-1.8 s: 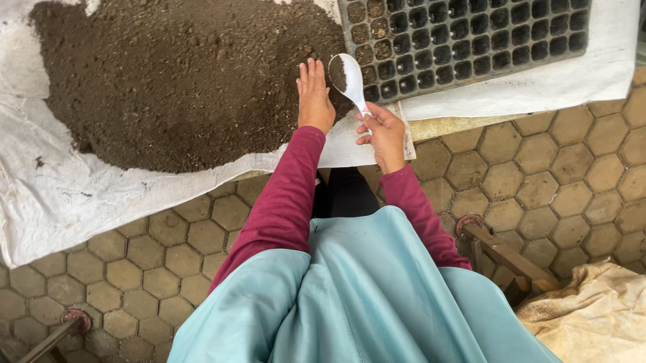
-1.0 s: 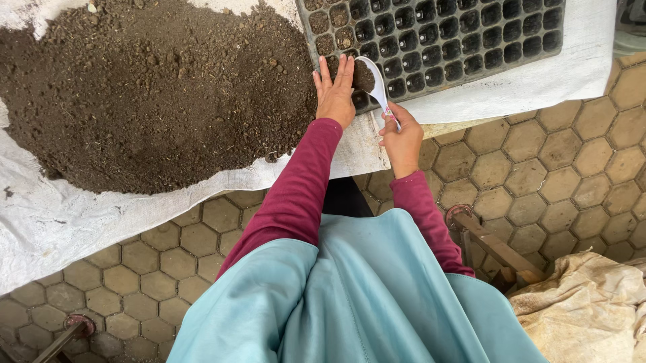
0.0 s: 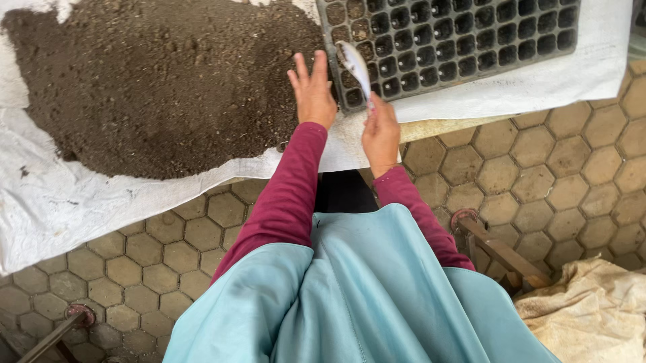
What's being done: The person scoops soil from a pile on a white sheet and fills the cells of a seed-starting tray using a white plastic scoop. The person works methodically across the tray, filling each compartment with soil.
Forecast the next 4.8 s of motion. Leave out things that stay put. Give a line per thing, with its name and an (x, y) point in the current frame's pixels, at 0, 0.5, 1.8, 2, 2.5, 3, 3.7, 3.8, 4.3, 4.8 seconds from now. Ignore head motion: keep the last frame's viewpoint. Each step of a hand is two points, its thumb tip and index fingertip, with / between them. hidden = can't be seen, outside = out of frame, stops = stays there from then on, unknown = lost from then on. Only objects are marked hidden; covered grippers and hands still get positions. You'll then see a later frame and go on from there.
white plastic scoop: (359, 73) (303, 86) (386, 86) (385, 86) (383, 81) (350, 76) (307, 101) (317, 100) (379, 101) (369, 101)
left hand: (324, 86)/(322, 50) (253, 101)/(232, 69) (354, 95)/(356, 61) (358, 96)/(359, 62) (366, 106)/(352, 72) (325, 97)/(307, 68) (285, 111)/(268, 85) (287, 110)/(272, 83) (337, 103)/(334, 73) (346, 115)/(352, 79)
right hand: (374, 115)/(372, 95) (316, 109)/(314, 97) (395, 119)/(396, 103) (397, 121)/(395, 104) (394, 126)/(394, 104) (366, 119)/(364, 99) (318, 127)/(317, 114) (327, 127)/(327, 113) (386, 132)/(389, 116) (376, 140)/(376, 122)

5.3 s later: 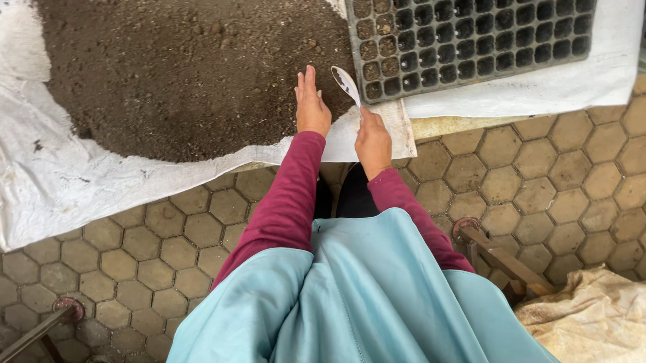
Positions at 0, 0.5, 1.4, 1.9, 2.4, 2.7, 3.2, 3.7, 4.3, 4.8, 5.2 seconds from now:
white plastic scoop: (349, 88) (345, 95) (387, 103) (367, 89) (336, 90) (359, 91) (385, 99) (348, 79) (345, 89) (388, 101) (389, 104)
left hand: (317, 94)/(310, 64) (302, 98)/(293, 67) (366, 109)/(361, 75) (342, 108)/(332, 75) (306, 104)/(291, 75) (315, 102)/(297, 73) (349, 106)/(339, 71) (318, 97)/(297, 69) (310, 96)/(287, 70) (354, 106)/(349, 65) (362, 108)/(356, 69)
right hand: (364, 122)/(363, 107) (355, 123)/(354, 110) (396, 140)/(397, 123) (379, 126)/(379, 110) (346, 119)/(347, 106) (366, 121)/(368, 107) (397, 136)/(396, 119) (362, 110)/(359, 95) (356, 116)/(356, 103) (395, 132)/(398, 119) (397, 134)/(398, 121)

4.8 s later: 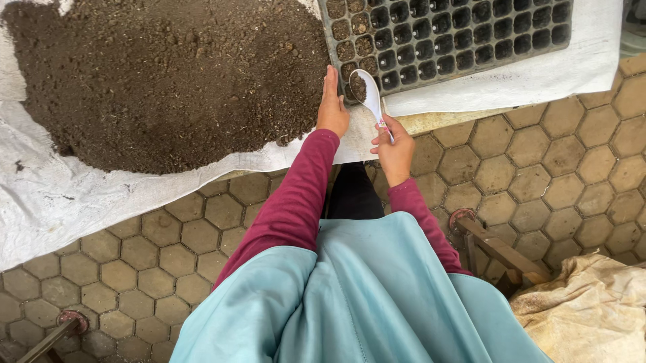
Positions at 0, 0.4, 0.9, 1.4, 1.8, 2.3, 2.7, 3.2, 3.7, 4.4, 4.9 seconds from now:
white plastic scoop: (370, 98) (371, 101) (383, 96) (326, 89) (310, 94) (358, 95) (390, 98) (388, 92) (311, 80) (345, 84) (371, 84)
left hand: (338, 104)/(328, 63) (345, 106)/(336, 66) (355, 117)/(353, 80) (309, 100)/(286, 72) (285, 109)/(260, 81) (325, 102)/(309, 66) (360, 108)/(354, 66) (360, 113)/(360, 72) (291, 106)/(264, 78) (310, 102)/(293, 68) (349, 101)/(340, 62)
right hand: (379, 129)/(381, 115) (381, 130)/(381, 117) (391, 133)/(392, 115) (346, 123)/(342, 108) (322, 121)/(321, 109) (369, 127)/(370, 115) (403, 130)/(403, 115) (398, 130)/(399, 112) (332, 113)/(327, 96) (357, 115)/(357, 104) (381, 115)/(382, 102)

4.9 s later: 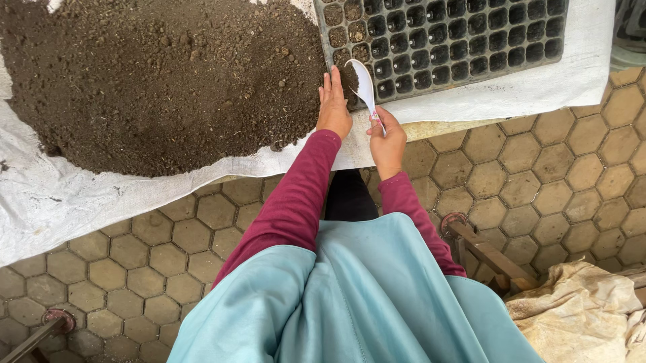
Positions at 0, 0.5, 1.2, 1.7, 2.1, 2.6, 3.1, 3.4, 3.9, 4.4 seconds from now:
white plastic scoop: (364, 89) (377, 83) (307, 85) (299, 103) (323, 96) (360, 45) (375, 19) (369, 16) (318, 26) (233, 77)
left hand: (341, 105)/(333, 65) (358, 111)/(347, 75) (271, 107)/(242, 84) (275, 119)/(252, 93) (297, 105)/(277, 77) (322, 96)/(300, 67) (337, 52)/(330, 10) (348, 48)/(339, 4) (296, 60)/(282, 31) (227, 113)/(206, 82)
right hand: (374, 120)/(375, 107) (388, 123)/(387, 104) (329, 118)/(325, 101) (316, 128)/(313, 116) (344, 126)/(341, 112) (379, 76)/(377, 60) (393, 42)/(390, 28) (389, 49)/(383, 30) (346, 63)/(336, 43) (261, 93)/(252, 82)

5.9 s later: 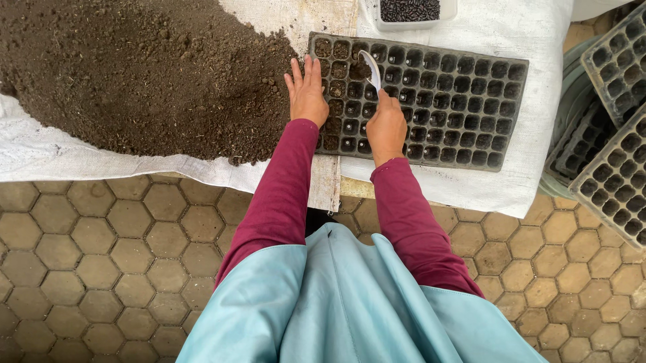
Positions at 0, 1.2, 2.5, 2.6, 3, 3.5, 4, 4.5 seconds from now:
white plastic scoop: (373, 74) (268, 91) (369, 70) (368, 69) (299, 67) (255, 85) (276, 98) (371, 131)
left hand: (314, 95)/(316, 59) (244, 105)/(227, 79) (307, 120)/(308, 87) (310, 120)/(311, 89) (298, 120)/(290, 91) (258, 117)/(239, 93) (267, 117)/(252, 91) (329, 135)/(329, 105)
right hand: (381, 108)/(381, 93) (285, 110)/(283, 99) (378, 106)/(379, 88) (378, 107)/(378, 87) (322, 103)/(316, 84) (276, 105)/(270, 93) (301, 120)/(298, 109) (389, 158)/(387, 147)

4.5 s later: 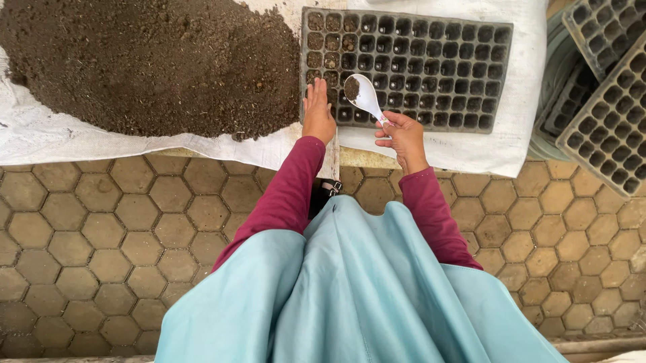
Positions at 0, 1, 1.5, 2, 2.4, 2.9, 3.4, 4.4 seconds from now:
white plastic scoop: (365, 99) (353, 114) (301, 75) (287, 54) (293, 75) (343, 49) (370, 22) (347, 30)
left hand: (325, 107)/(323, 77) (324, 132)/(326, 102) (288, 116)/(280, 83) (264, 98)/(260, 65) (275, 93)/(268, 63) (314, 70)/(310, 37) (335, 71)/(328, 38) (318, 76)/(307, 45)
right hand: (384, 123)/(382, 113) (370, 149)/(364, 131) (319, 108)/(315, 90) (302, 92)/(299, 71) (309, 100)/(308, 89) (359, 79)/(359, 67) (382, 46)/(378, 34) (366, 67)/(360, 44)

